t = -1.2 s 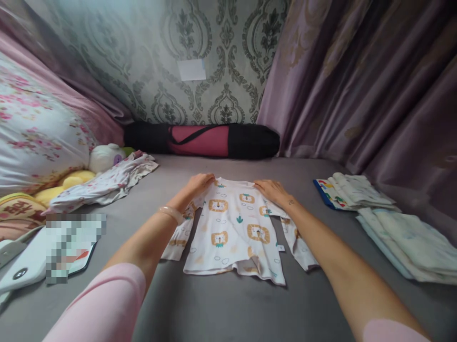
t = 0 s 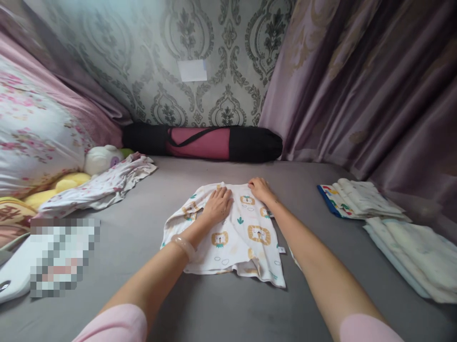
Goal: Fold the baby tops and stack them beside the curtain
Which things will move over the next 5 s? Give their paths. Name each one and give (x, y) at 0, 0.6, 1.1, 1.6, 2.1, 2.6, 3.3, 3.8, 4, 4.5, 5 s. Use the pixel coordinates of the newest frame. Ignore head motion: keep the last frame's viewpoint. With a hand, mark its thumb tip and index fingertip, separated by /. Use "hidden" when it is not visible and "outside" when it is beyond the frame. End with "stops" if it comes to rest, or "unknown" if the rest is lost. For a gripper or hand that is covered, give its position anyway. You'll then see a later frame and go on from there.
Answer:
left hand: (232, 200)/(232, 193) (235, 204)/(231, 192) (237, 201)/(237, 191) (265, 198)/(268, 194) (268, 200)/(268, 194) (272, 201)/(269, 193) (272, 204)/(269, 192) (270, 204)/(267, 192) (271, 204)/(268, 192) (271, 204)/(268, 193) (265, 207)/(264, 193)
right hand: (249, 184)/(248, 186) (266, 181)/(264, 185) (294, 237)/(303, 236) (313, 207)/(313, 206) (325, 212)/(329, 214) (342, 205)/(341, 204) (347, 214)/(346, 207) (272, 205)/(271, 197) (280, 205)/(282, 197) (301, 209)/(306, 203) (305, 207)/(311, 204)

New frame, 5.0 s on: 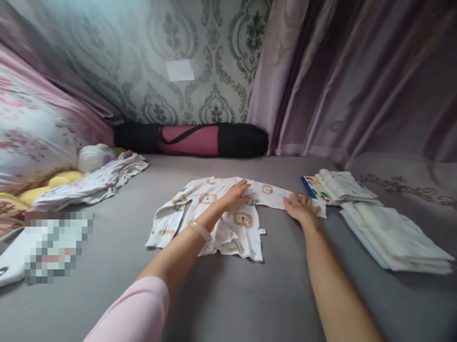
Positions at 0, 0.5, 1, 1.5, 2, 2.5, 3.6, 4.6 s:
white lion-print baby top: (224, 215) (224, 215) (220, 216) (216, 215) (214, 214) (209, 215) (216, 211) hidden
left hand: (249, 197)/(250, 185) (173, 199)/(167, 193) (172, 208)/(166, 212) (170, 215)/(158, 223) (160, 218)/(161, 217) (134, 188)/(145, 185) (141, 198)/(135, 200) unknown
right hand: (288, 196)/(295, 194) (240, 189)/(238, 184) (238, 187)/(237, 180) (210, 184)/(207, 185) (197, 189)/(203, 181) (196, 189)/(203, 181) (191, 189)/(192, 184) (187, 191)/(194, 180)

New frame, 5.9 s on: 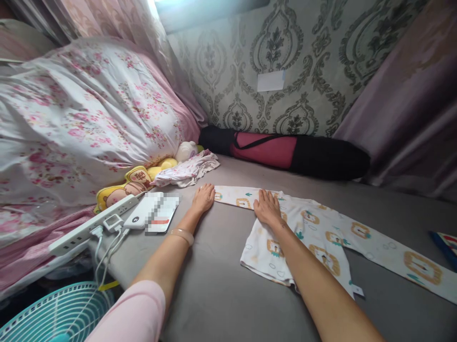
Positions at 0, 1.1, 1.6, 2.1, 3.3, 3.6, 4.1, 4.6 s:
left hand: (214, 191)/(214, 187) (249, 251)/(244, 242) (249, 263)/(252, 251) (238, 256)/(242, 253) (269, 297)/(285, 288) (268, 302)/(283, 293) (263, 254)/(264, 259) (249, 209)/(250, 202)
right hand: (256, 201)/(260, 191) (352, 288)/(354, 298) (352, 308)/(357, 320) (369, 318)/(357, 309) (291, 231)/(291, 215) (290, 259)/(283, 234) (297, 318)/(277, 280) (255, 270)/(255, 270)

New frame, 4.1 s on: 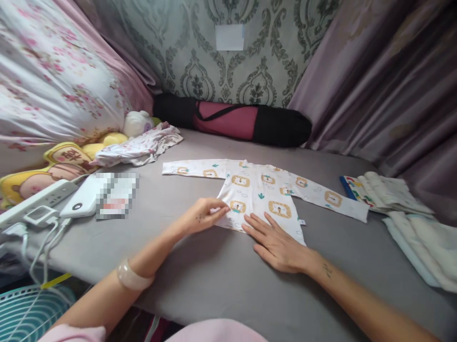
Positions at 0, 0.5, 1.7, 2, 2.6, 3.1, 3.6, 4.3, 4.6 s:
left hand: (228, 210)/(230, 214) (217, 178)/(218, 172) (237, 182)/(245, 179) (236, 183)/(242, 179) (242, 192)/(244, 183) (296, 195)/(294, 194) (298, 191)/(297, 192) (264, 192)/(265, 185) (251, 201)/(249, 187)
right hand: (255, 249)/(241, 228) (222, 224)/(222, 224) (235, 195)/(242, 182) (223, 211)/(231, 195) (252, 264)/(238, 255) (296, 249)/(293, 248) (303, 249)/(295, 250) (285, 206)/(281, 209) (269, 191)/(273, 181)

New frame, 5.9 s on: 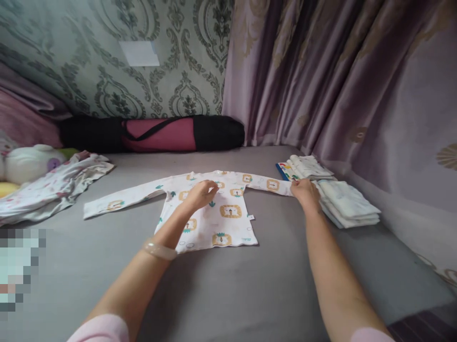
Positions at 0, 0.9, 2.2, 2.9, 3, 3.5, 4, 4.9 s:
left hand: (216, 189)/(219, 191) (246, 185)/(237, 174) (220, 183)/(216, 172) (180, 169)/(190, 175) (177, 168)/(190, 175) (189, 179)/(185, 175) (192, 181)/(195, 172) (197, 186)/(192, 179)
right hand: (292, 184)/(294, 186) (291, 159)/(295, 156) (245, 152)/(245, 153) (207, 161)/(207, 162) (199, 166)/(200, 168) (214, 174)/(210, 171) (197, 186)/(196, 176) (215, 181)/(225, 172)

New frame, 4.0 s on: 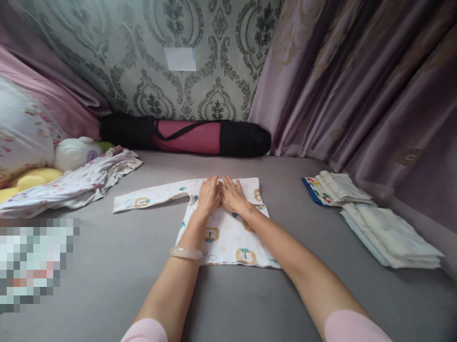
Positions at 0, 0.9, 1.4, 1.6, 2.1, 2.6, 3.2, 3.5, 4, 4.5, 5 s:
left hand: (216, 188)/(219, 178) (219, 192)/(214, 184) (215, 192)/(210, 185) (216, 191)/(212, 184) (145, 190)/(134, 192) (135, 199)/(112, 205) (136, 184)/(133, 182) (140, 162)/(141, 153) (191, 153)/(190, 151) (223, 185)/(219, 174) (205, 196)/(204, 187)
right hand: (220, 193)/(219, 182) (238, 190)/(248, 181) (249, 190)/(259, 183) (245, 188)/(250, 179) (237, 187)/(241, 178) (204, 194)/(204, 185) (194, 189)/(195, 182) (189, 192)/(196, 181) (218, 175)/(210, 177) (247, 175)/(236, 181) (252, 185)/(250, 181)

